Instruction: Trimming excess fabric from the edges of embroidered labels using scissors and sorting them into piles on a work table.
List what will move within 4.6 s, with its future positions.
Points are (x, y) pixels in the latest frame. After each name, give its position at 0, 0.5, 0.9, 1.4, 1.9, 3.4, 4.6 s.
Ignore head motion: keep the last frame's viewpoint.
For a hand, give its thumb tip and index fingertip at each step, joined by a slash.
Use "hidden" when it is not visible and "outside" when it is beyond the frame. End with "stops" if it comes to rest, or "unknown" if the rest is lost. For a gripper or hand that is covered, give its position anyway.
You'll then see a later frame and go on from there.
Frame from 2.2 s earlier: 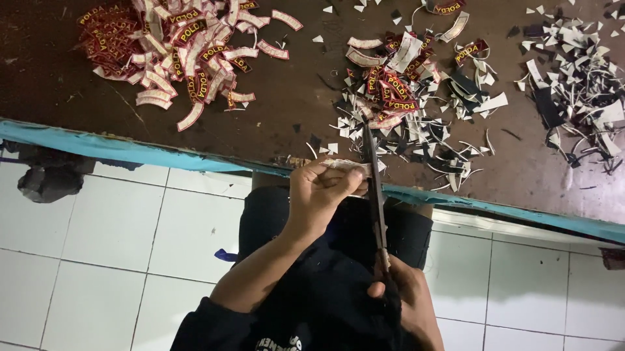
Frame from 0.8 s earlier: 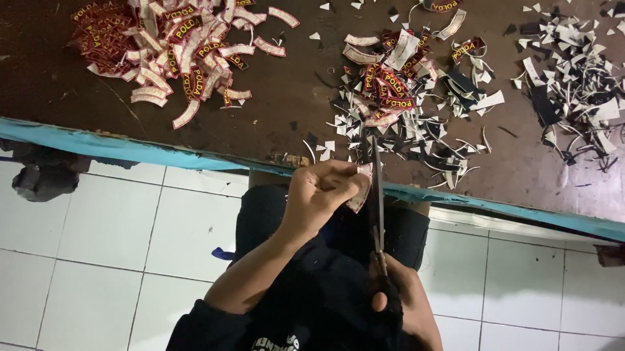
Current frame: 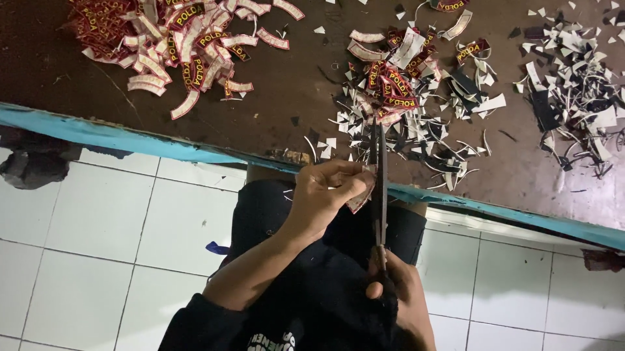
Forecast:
curved red and white embroidered label: (363, 190) (372, 178) (371, 173) (368, 173) (366, 173) (368, 171) (359, 171)
left hand: (367, 180)/(370, 173) (368, 179)/(373, 158) (371, 183)/(366, 156) (365, 187)/(355, 149) (364, 185)/(357, 154) (366, 182)/(368, 165) (361, 189)/(355, 159)
right hand: (369, 282)/(377, 283) (376, 271)/(382, 279) (385, 298)/(386, 289) (382, 298)/(380, 288) (378, 288)/(382, 287) (380, 284)/(383, 284) (373, 289)/(385, 288)

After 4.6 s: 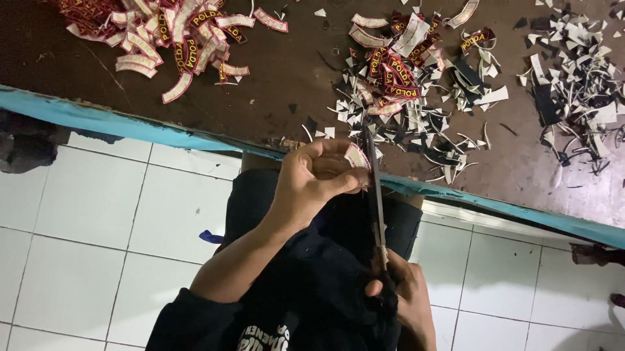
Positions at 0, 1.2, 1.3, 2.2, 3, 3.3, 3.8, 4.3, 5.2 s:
large dark scissors: (378, 222) (381, 230) (380, 230) (383, 223) (380, 225) (375, 235) (368, 233) (372, 235) (372, 236)
curved red and white embroidered label: (359, 163) (365, 163) (365, 162) (353, 181) (355, 184) (361, 160) stops
left hand: (361, 181)/(355, 150) (358, 169)/(361, 156) (357, 167)/(356, 153) (347, 185)/(358, 200) (342, 183)/(361, 168) (357, 177)/(337, 128) (350, 175)/(334, 130) (355, 184)/(358, 183) (353, 186)/(358, 179)
right hand: (370, 282)/(381, 281) (388, 293)/(386, 288) (385, 294)/(384, 288) (382, 286)/(379, 282) (378, 289)/(378, 284) (380, 301)/(377, 290) (368, 292)/(371, 291) (371, 300)/(372, 290) (378, 303)/(373, 294)

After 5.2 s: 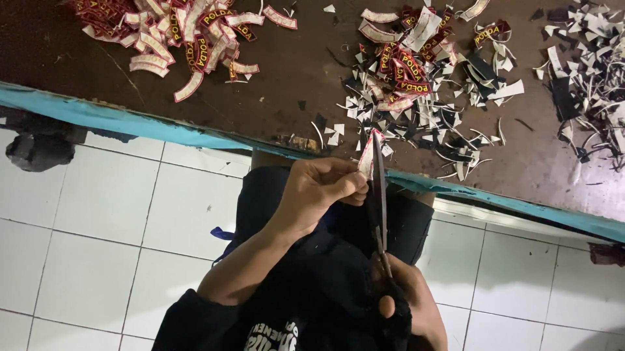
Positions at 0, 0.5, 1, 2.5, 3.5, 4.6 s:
large dark scissors: (381, 232) (381, 229) (380, 226) (392, 220) (391, 221) (497, 191)
curved red and white embroidered label: (368, 156) (367, 157) (368, 156) (387, 191) (391, 206) (397, 211)
left hand: (361, 181)/(366, 175) (361, 182)/(366, 179) (363, 181)/(368, 179) (375, 192)/(381, 184) (380, 188)/(386, 185) (392, 200)/(396, 194)
right hand: (387, 298)/(381, 290) (383, 293)/(385, 288) (377, 287)/(382, 283) (380, 288)/(383, 281) (381, 288)/(385, 282) (399, 223)/(419, 229)

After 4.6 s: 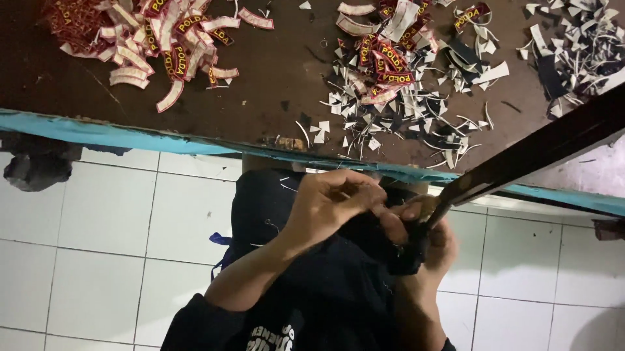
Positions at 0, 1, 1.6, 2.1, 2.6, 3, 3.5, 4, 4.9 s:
large dark scissors: (478, 179) (474, 175) (359, 239) (350, 243) (351, 240) (356, 239) (348, 244) (448, 158) (428, 195)
curved red and white embroidered label: (383, 207) (373, 197) (312, 164) (303, 164) (310, 171) (326, 165) (326, 168) (357, 191) (227, 100)
left hand: (377, 196)/(381, 189) (353, 182)/(358, 183) (296, 149)/(298, 141) (281, 153)/(284, 151) (289, 168)/(293, 165) (297, 169)/(300, 160) (294, 163)/(299, 158) (332, 187)/(338, 180) (216, 88)/(214, 74)
right hand: (385, 218)/(405, 223) (387, 216)/(400, 218) (362, 272)/(371, 284) (364, 302)/(366, 294) (361, 292)/(360, 290) (360, 299)/(347, 275) (359, 295)/(346, 286) (365, 216)/(380, 224) (399, 244)/(387, 238)

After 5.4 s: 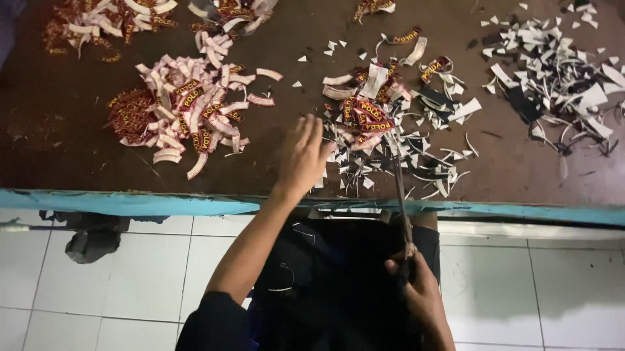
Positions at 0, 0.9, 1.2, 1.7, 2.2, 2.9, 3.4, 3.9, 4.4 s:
large dark scissors: (404, 222) (405, 219) (413, 205) (467, 199) (429, 196) (433, 197) (424, 206) (390, 283) (374, 293)
curved red and white embroidered label: (337, 94) (333, 98) (350, 159) (362, 222) (352, 244) (357, 232) (352, 244) (336, 234) (344, 248)
left hand: (332, 144)/(320, 116) (340, 101)/(340, 98) (345, 152)/(344, 144) (308, 205)/(311, 193) (318, 209)/(316, 192) (364, 236)/(363, 225) (372, 249)/(372, 234) (340, 238)/(339, 226) (350, 256)/(354, 245)
right hand: (389, 265)/(392, 261) (388, 255)/(396, 249) (384, 246)/(382, 246) (383, 246)/(402, 241) (370, 249)/(394, 250) (382, 233)/(395, 230) (379, 248)/(391, 246) outside/(384, 328) outside

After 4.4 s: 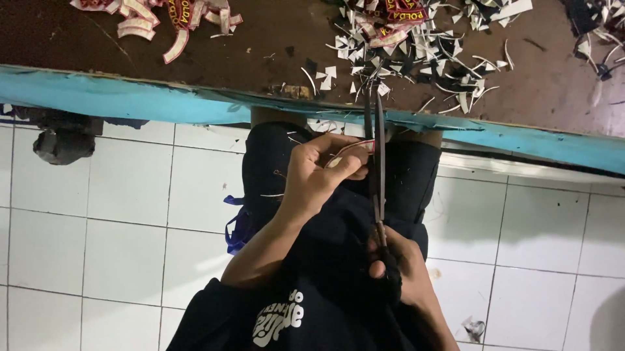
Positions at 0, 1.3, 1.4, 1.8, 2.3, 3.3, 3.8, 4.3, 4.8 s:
large dark scissors: (378, 200) (382, 208) (382, 208) (382, 206) (387, 203) (371, 210) stops
curved red and white embroidered label: (353, 149) (357, 156) (357, 156) (357, 155) (357, 152) (331, 148) (329, 151) stops
left hand: (361, 157)/(365, 147) (368, 159)/(371, 158) (367, 159)/(371, 159) (368, 159)/(372, 157) (359, 154)/(369, 144) (346, 157)/(342, 129) (342, 164)/(336, 126) stops
right hand: (372, 263)/(374, 257) (377, 270)/(381, 266) (377, 270)/(382, 266) (374, 265)/(384, 265) (372, 251)/(388, 261) (373, 271)/(376, 267) (376, 275)/(383, 270) stops

